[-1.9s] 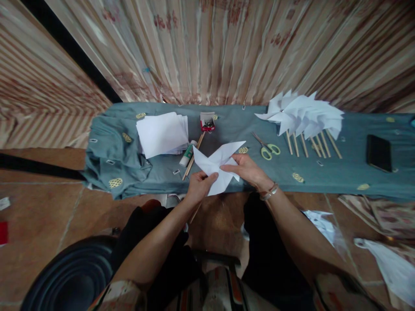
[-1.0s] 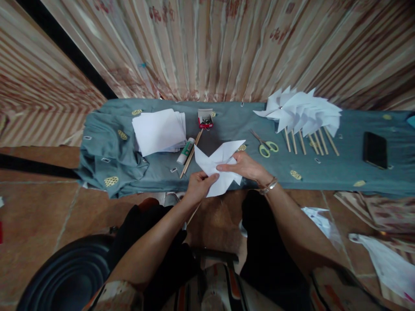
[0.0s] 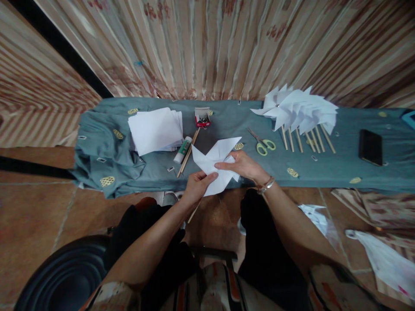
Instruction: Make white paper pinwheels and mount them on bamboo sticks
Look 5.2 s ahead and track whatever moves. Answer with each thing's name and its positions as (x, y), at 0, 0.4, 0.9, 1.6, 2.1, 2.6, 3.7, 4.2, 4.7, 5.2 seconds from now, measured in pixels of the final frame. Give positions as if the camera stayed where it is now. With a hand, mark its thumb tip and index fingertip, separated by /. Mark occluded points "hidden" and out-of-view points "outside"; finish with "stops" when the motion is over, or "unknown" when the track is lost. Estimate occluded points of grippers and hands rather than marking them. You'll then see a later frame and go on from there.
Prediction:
white paper pinwheel on a bamboo stick: (216, 164) (217, 162) (211, 169) (214, 173) (216, 173) (216, 172) (216, 173) (215, 173) stops
left hand: (221, 174)/(219, 175) (213, 187)/(213, 188) (208, 195)/(210, 196) (214, 194)/(213, 196) (215, 193)/(217, 194) (214, 193)/(217, 194) (216, 191)/(219, 194) (216, 191)/(218, 198) (218, 191)/(218, 198) (220, 193)/(219, 196)
right hand: (215, 166)/(216, 166) (215, 164)/(218, 165) (209, 170)/(211, 169) (214, 175)/(220, 170) (215, 176)/(221, 169) (216, 174)/(225, 167) (215, 175)/(225, 169) (215, 174)/(226, 170) stops

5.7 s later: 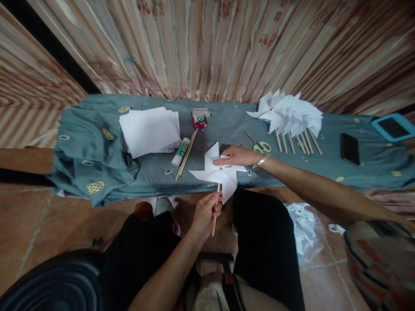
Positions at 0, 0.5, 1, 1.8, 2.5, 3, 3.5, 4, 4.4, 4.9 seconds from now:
white paper pinwheel on a bamboo stick: (220, 168) (222, 161) (230, 113) (218, 116) (216, 112) (225, 117) (225, 116) (229, 119) (229, 120) (233, 122)
left hand: (224, 194)/(223, 194) (224, 187)/(223, 187) (236, 145)/(230, 147) (225, 143)/(221, 143) (224, 148)/(219, 144) (229, 152)/(224, 147) (231, 152)/(225, 148) (234, 156)/(228, 149) (234, 156)/(228, 153) (236, 158)/(229, 157)
right hand: (213, 163)/(230, 165) (240, 133)/(234, 141) (247, 143)/(240, 152) (216, 162)/(216, 170) (227, 150)/(224, 158) (238, 141)/(235, 143) (233, 145)/(231, 152) (253, 135)/(248, 144) (242, 141)/(239, 150) (257, 131)/(257, 127)

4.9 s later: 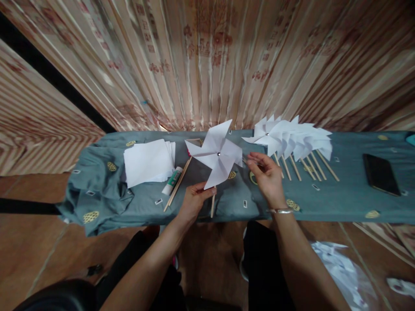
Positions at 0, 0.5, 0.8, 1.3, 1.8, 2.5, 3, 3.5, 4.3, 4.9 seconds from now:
white paper pinwheel on a bamboo stick: (219, 154) (215, 151) (215, 151) (216, 152) (220, 154) (211, 150) (212, 150) (226, 158) (217, 153) (214, 152)
left hand: (222, 191)/(217, 188) (218, 188)/(215, 181) (218, 187)/(215, 180) (219, 187)/(217, 182) (221, 191)/(218, 187) (216, 186)/(213, 180) (215, 185)/(213, 179) (223, 195)/(221, 187) (220, 193)/(217, 184) (219, 191)/(217, 181)
right hand: (246, 161)/(248, 156) (234, 169)/(235, 164) (227, 174)/(227, 177) (221, 179)/(224, 191) (246, 162)/(244, 163) (225, 177)/(225, 181) (220, 185)/(219, 191) (252, 161)/(253, 157) (240, 167)/(239, 173) (224, 178)/(227, 188)

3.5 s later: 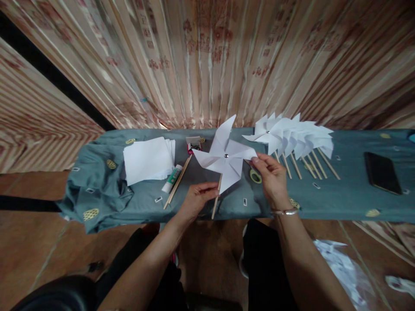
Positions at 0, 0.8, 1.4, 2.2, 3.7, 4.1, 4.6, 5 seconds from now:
white paper pinwheel on a bamboo stick: (226, 156) (217, 151) (214, 149) (216, 150) (229, 156) (224, 152) (223, 151) (219, 149)
right hand: (252, 159)/(253, 155) (240, 165)/(239, 171) (223, 176)/(227, 186) (230, 174)/(230, 187) (258, 156)/(255, 159) (235, 170)/(235, 166) (228, 173)/(228, 174) (223, 180)/(223, 185)

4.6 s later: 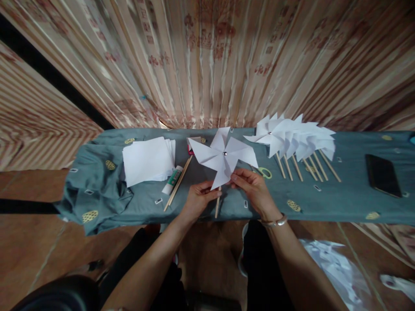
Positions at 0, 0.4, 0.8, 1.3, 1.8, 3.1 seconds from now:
white paper pinwheel on a bamboo stick: (224, 153) (221, 151) (224, 152) (221, 150) (222, 149) (264, 124)
left hand: (225, 194)/(222, 186) (223, 192)/(220, 185) (222, 193)/(219, 184) (221, 190)/(217, 181) (222, 188)/(220, 181) (212, 186)/(208, 174)
right hand: (230, 176)/(229, 177) (225, 183)/(225, 188) (256, 165)/(260, 160) (238, 173)/(240, 167) (220, 180)/(222, 178) (260, 165)/(263, 176)

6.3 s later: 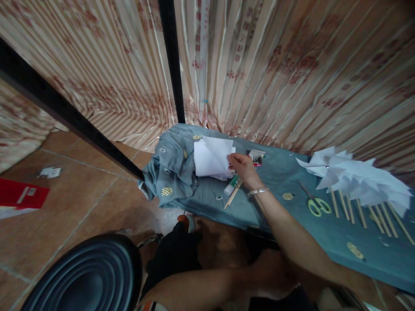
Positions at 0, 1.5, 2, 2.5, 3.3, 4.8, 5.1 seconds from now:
square sheet of white paper: (214, 157) (295, 206) (272, 201) (267, 197) (262, 197) stops
left hand: (297, 281)/(305, 287) (273, 216)/(280, 213) (268, 217)/(273, 215) (273, 227)/(282, 211) (267, 230)/(270, 207) (256, 191)/(257, 181) (252, 190)/(254, 180)
right hand: (226, 156)/(226, 165) (325, 228)/(320, 222) (289, 225)/(286, 215) (284, 204)/(281, 194) (283, 203)/(278, 195) (280, 199)/(277, 192) (280, 198)/(276, 192)

